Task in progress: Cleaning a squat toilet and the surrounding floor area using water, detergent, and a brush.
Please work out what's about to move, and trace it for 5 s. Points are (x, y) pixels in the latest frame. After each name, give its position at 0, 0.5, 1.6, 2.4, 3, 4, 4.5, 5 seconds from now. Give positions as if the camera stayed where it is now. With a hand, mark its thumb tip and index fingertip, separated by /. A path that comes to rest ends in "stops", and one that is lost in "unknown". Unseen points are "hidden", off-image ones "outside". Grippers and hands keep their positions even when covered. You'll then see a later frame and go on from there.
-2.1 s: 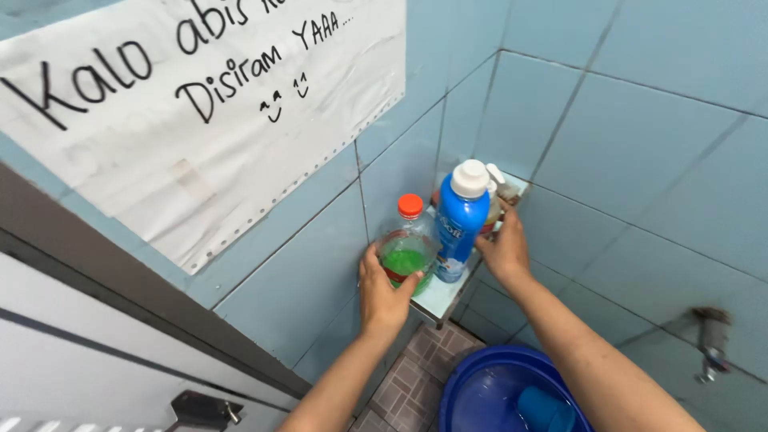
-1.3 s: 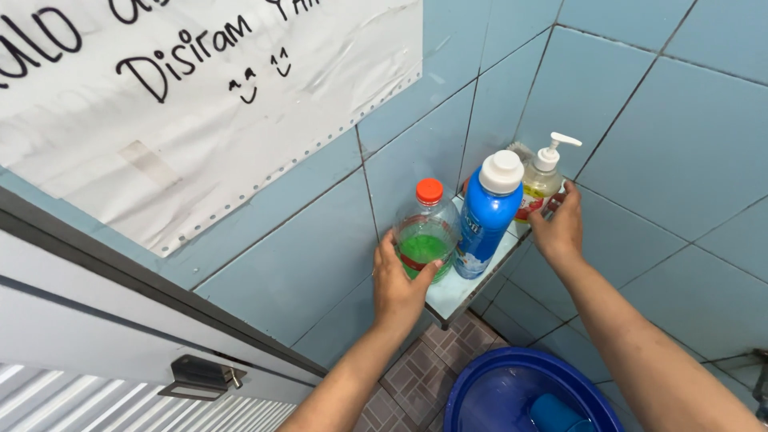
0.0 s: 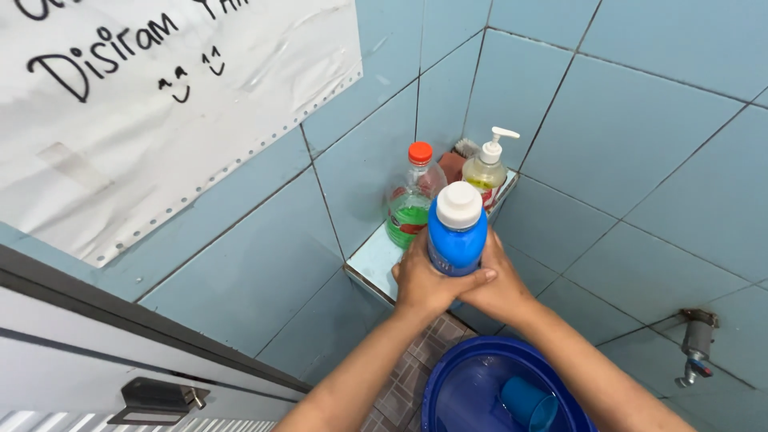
blue detergent bottle: (457, 240) (441, 249) (463, 265) outside outside outside outside outside
white bottle cap: (458, 204) (439, 186) (471, 218) outside outside outside outside outside
wooden scrub brush: (467, 149) (467, 149) (501, 173) outside outside outside outside outside
blue plastic water dipper: (529, 403) (529, 403) (529, 403) (529, 403) (529, 403) (529, 403) (529, 403) (542, 412)
left hand: (491, 274)/(445, 224) (463, 265)/(437, 231) (493, 283)/(473, 247) outside outside outside outside (540, 427)/(535, 402)
right hand: (446, 281)/(468, 214) (497, 195)/(523, 161) (489, 192)/(513, 172) outside outside outside outside outside

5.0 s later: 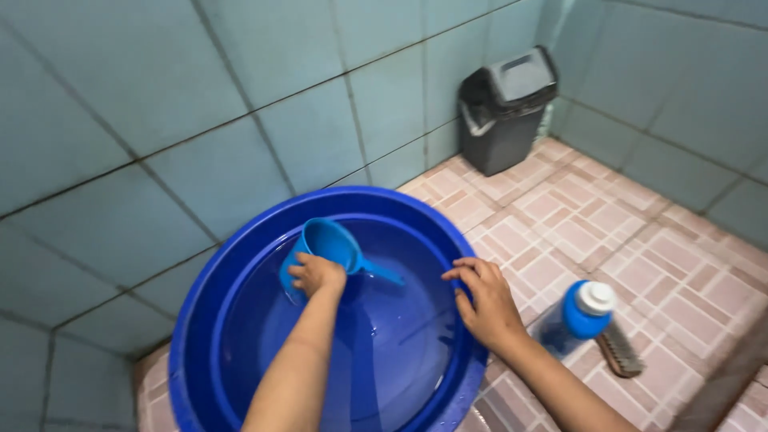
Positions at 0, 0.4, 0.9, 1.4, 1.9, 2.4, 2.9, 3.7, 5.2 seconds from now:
blue plastic water dipper: (322, 254) (318, 268) (308, 293) (325, 338) (395, 310) outside outside outside outside
left hand: (323, 264)/(288, 251) (309, 299)/(285, 285) (308, 334)/(310, 328) (296, 328)/(290, 326) (324, 259)/(317, 272) (687, 428)/outside outside outside (675, 387)/(674, 390)
right hand: (460, 292)/(450, 277) (403, 309)/(391, 294) (363, 315)/(372, 300) (350, 378)/(354, 362) (444, 374)/(458, 379) outside outside unknown

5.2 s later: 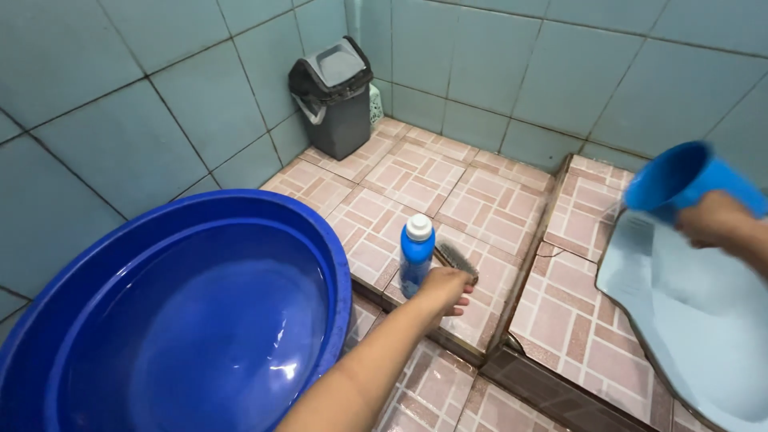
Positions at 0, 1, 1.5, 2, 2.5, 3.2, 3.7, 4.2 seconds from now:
blue detergent bottle: (415, 258) (415, 258) (415, 258) (426, 267) (441, 268) (454, 284) (455, 298) (460, 285)
white bottle cap: (419, 226) (419, 226) (419, 226) (434, 242) (452, 242) (514, 260) (537, 272) (539, 283)
blue plastic water dipper: (684, 186) (271, 205) (272, 291) stops
left hand: (470, 279)/(473, 282) (258, 179)/(272, 177) (301, 224)/(310, 216) (412, 281)/(404, 262) (460, 279)/(433, 244) (471, 283)/(446, 260) (485, 307)/(483, 264) (473, 299)/(488, 265)
right hand: (680, 221)/(687, 223) (345, 242)/(332, 234) (342, 265)/(346, 247) (417, 254)/(433, 227) (437, 251)/(454, 228) (505, 268)/(521, 247) (535, 291)/(531, 255) (544, 303)/(539, 266)

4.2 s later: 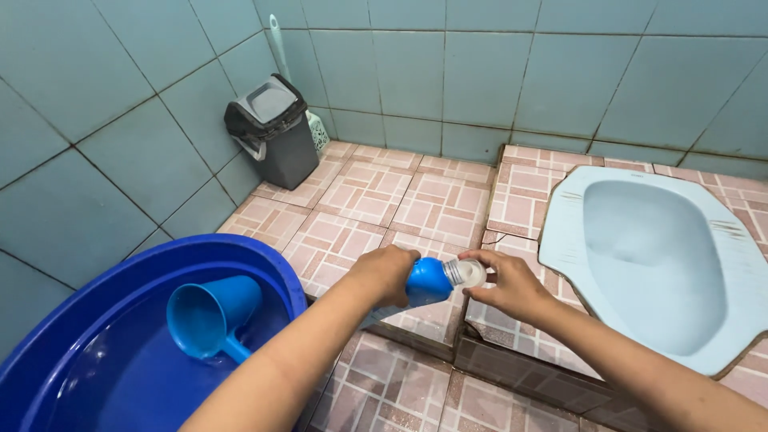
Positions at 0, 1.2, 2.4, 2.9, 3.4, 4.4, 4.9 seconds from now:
blue detergent bottle: (406, 289) (394, 273) (470, 307) (480, 294) (482, 283) (565, 279) (558, 269)
white bottle cap: (470, 274) (474, 273) (753, 321) outside (737, 87) (677, 269) (645, 292)
left hand: (402, 302)/(413, 267) (403, 288)/(418, 257) (482, 311)/(479, 268) (487, 300)/(482, 257) (482, 293)/(472, 254) (545, 294)/(551, 258) (548, 275)/(566, 259)
right hand: (467, 293)/(459, 259) (469, 290)/(466, 258) (761, 343)/(738, 304) outside (734, 103)/(734, 80) (658, 291)/(656, 248) (624, 314)/(624, 276)

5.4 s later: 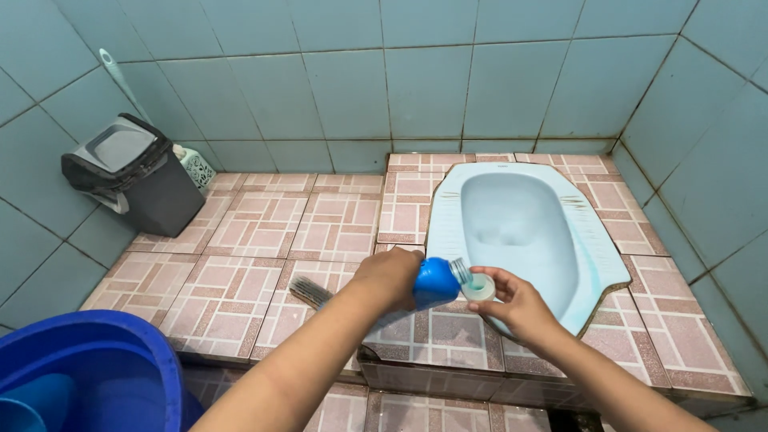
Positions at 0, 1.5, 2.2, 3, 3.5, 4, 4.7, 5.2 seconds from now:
blue detergent bottle: (402, 298) (333, 322) (229, 405) (229, 377) (239, 368) (243, 391) (208, 423) outside
white bottle cap: (479, 288) (437, 203) (379, 256) (309, 319) (315, 323) (340, 241) (198, 200) (331, 207)
left hand: (406, 304)/(415, 270) (348, 318)/(339, 272) (239, 393)/(227, 351) (240, 382)/(245, 345) (248, 374)/(252, 337) (255, 381)/(237, 343) (215, 423)/(192, 381) (214, 427)/(191, 387)
right hand: (471, 307)/(470, 274) (451, 205)/(428, 193) (268, 159)/(251, 155) (311, 340)/(295, 309) (317, 346)/(303, 315) (341, 260)/(333, 232) (212, 211)/(193, 189) (342, 217)/(323, 201)

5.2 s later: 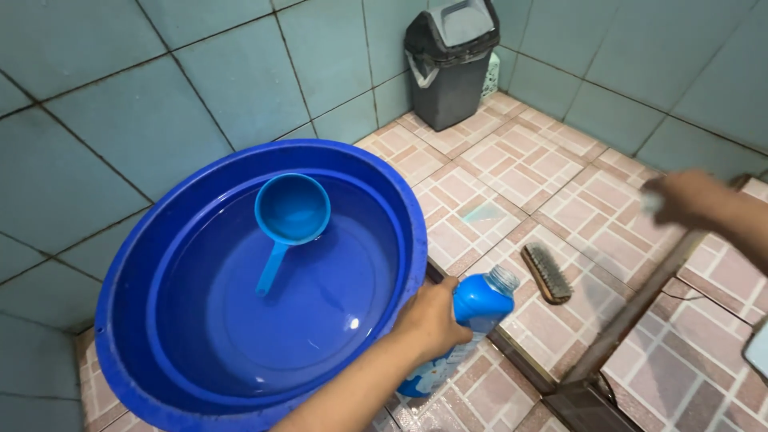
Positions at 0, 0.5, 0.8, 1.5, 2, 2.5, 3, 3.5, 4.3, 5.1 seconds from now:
blue detergent bottle: (454, 336) (445, 326) (449, 330) (546, 342) (599, 378) (605, 377) (601, 378) (603, 389) (610, 358) (182, 231)
white bottle cap: (652, 200) (551, 342) (565, 374) outside outside (758, 360) (704, 376) (708, 379) (701, 336) (138, 129)
left hand: (467, 338)/(456, 285) (464, 330)/(453, 275) (467, 333)/(454, 274) (564, 351)/(561, 292) (615, 393)/(620, 338) (614, 393)/(618, 343) (603, 390)/(608, 349) (613, 409)/(620, 362) (622, 379)/(617, 325) (187, 225)/(138, 192)
right hand: (659, 221)/(644, 189) (567, 360)/(533, 320) (589, 404)/(542, 354) outside outside (742, 388)/(716, 322) (678, 401)/(678, 337) (683, 388)/(661, 325) (688, 368)/(673, 308) (292, 189)/(282, 205)

